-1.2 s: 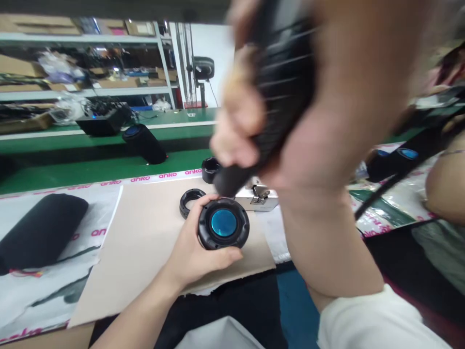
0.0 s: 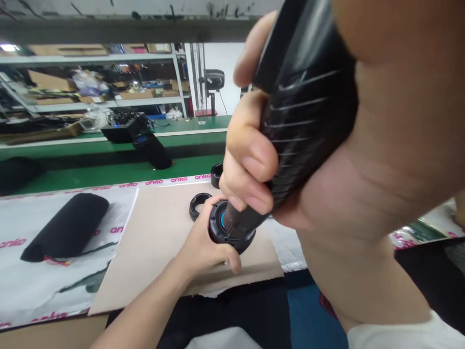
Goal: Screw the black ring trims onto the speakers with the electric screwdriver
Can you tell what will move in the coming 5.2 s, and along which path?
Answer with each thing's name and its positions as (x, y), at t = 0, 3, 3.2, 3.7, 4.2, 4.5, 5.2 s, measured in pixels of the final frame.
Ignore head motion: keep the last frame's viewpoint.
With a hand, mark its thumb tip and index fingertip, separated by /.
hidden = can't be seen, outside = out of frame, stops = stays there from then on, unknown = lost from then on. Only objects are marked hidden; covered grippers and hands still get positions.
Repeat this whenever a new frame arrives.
black electric screwdriver: hidden hidden hidden hidden (255, 82) (215, 164) (215, 208)
black speaker with blue end: (231, 225) (183, 146) (157, 161) stops
black speaker with blue end: (153, 151) (153, 151) (153, 151) (154, 173) (157, 202) (170, 224) (169, 222)
left hand: (241, 252)/(227, 199) (181, 138)/(175, 134) (153, 123)/(144, 118) unknown

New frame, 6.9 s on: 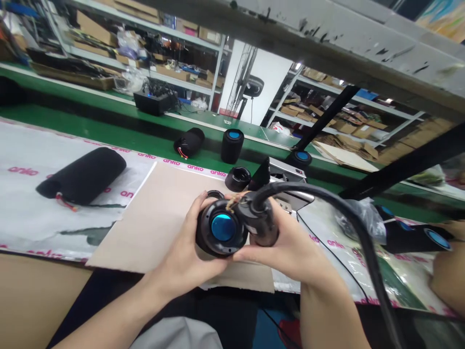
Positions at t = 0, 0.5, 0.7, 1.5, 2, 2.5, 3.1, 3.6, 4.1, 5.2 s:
black electric screwdriver: (260, 219) (255, 228) (262, 225) (255, 224) (433, 217) (373, 176) hidden hidden (426, 163) (392, 127)
black speaker with blue end: (220, 229) (218, 229) (221, 230) (222, 229) (215, 220) (237, 228) (239, 227) (240, 227) (239, 227) (244, 225)
black ring trim: (224, 228) (221, 227) (223, 228) (223, 227) (216, 218) (243, 226) (243, 226) (245, 225) (242, 226) (247, 224)
left hand: (230, 253)/(206, 191) (234, 260)/(207, 191) (235, 260)/(209, 191) (235, 283)/(219, 190) (236, 234)/(224, 197) (263, 243)/(249, 203) (264, 245)/(249, 202) (265, 247)/(253, 202) (262, 246)/(250, 202) (270, 251)/(247, 206)
right hand: (230, 255)/(234, 196) (223, 262)/(236, 200) (226, 256)/(238, 198) (222, 248)/(234, 205) outside/(447, 196) (385, 153)/(338, 175) unknown

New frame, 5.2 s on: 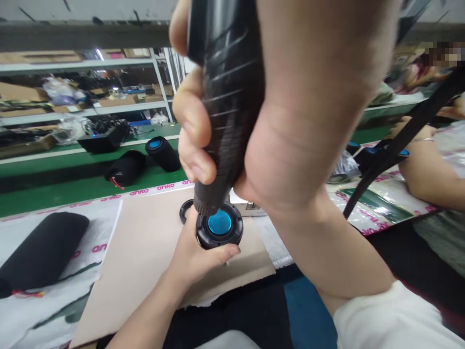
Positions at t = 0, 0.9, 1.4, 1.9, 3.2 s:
black electric screwdriver: (229, 97) (188, 127) (232, 120) (295, 109) hidden
left hand: (240, 244)/(213, 207) (241, 242)/(217, 207) (240, 242)/(204, 190) (240, 246)/(211, 201) (238, 250)/(214, 199)

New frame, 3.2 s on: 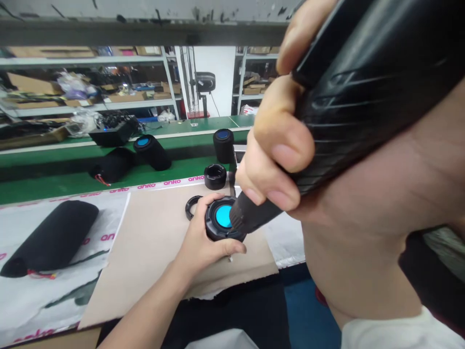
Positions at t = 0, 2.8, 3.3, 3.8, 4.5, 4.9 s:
black electric screwdriver: hidden hidden hidden (268, 108) (207, 202) (202, 201)
black speaker with blue end: (225, 220) (169, 157) (177, 156) stops
black speaker with blue end: (152, 152) (152, 152) (143, 166) (133, 180) (155, 231) (151, 232)
left hand: (245, 245)/(222, 195) (178, 136)/(171, 133) unknown

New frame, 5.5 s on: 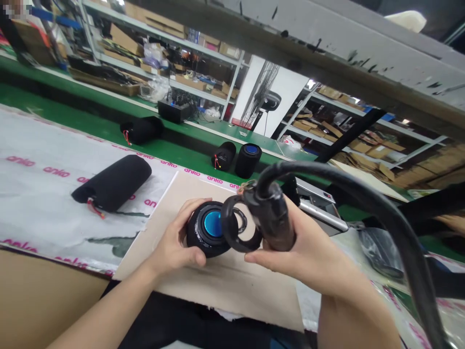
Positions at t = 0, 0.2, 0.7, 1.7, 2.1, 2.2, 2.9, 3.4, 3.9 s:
black electric screwdriver: (272, 218) (246, 217) (270, 212) (274, 222) (282, 226) (279, 234) (274, 235) (265, 230) (277, 231)
black speaker with blue end: (209, 229) (212, 234) (211, 227) (223, 240) stops
black ring trim: (241, 224) (227, 233) (216, 225) (233, 240) (233, 241) (235, 241) (233, 241) (232, 240) (233, 238)
left hand: (205, 265)/(208, 202) (216, 265)/(215, 206) (216, 255)/(210, 201) (237, 281)/(217, 211) (240, 290)/(218, 205) (242, 290)/(218, 204) (245, 288)/(220, 205) (243, 282)/(220, 204) (249, 285)/(221, 206)
right hand: (241, 252)/(242, 199) (239, 257)/(219, 203) (244, 259)/(230, 195) (253, 271)/(243, 205) (253, 277)/(252, 203) (249, 273)/(255, 207) (245, 275)/(245, 212) (247, 270)/(240, 208) (242, 273)/(249, 207)

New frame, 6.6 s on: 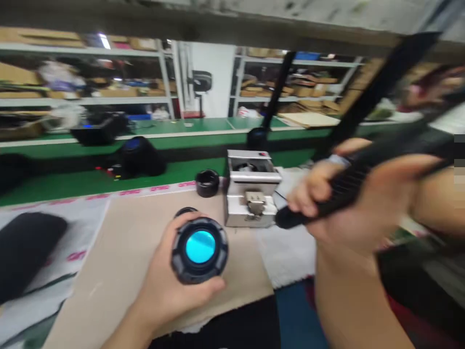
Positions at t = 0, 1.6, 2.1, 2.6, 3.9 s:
left hand: (223, 273)/(198, 218) (222, 261)/(200, 214) (224, 265)/(201, 213) (224, 262)/(200, 213) (228, 285)/(202, 215)

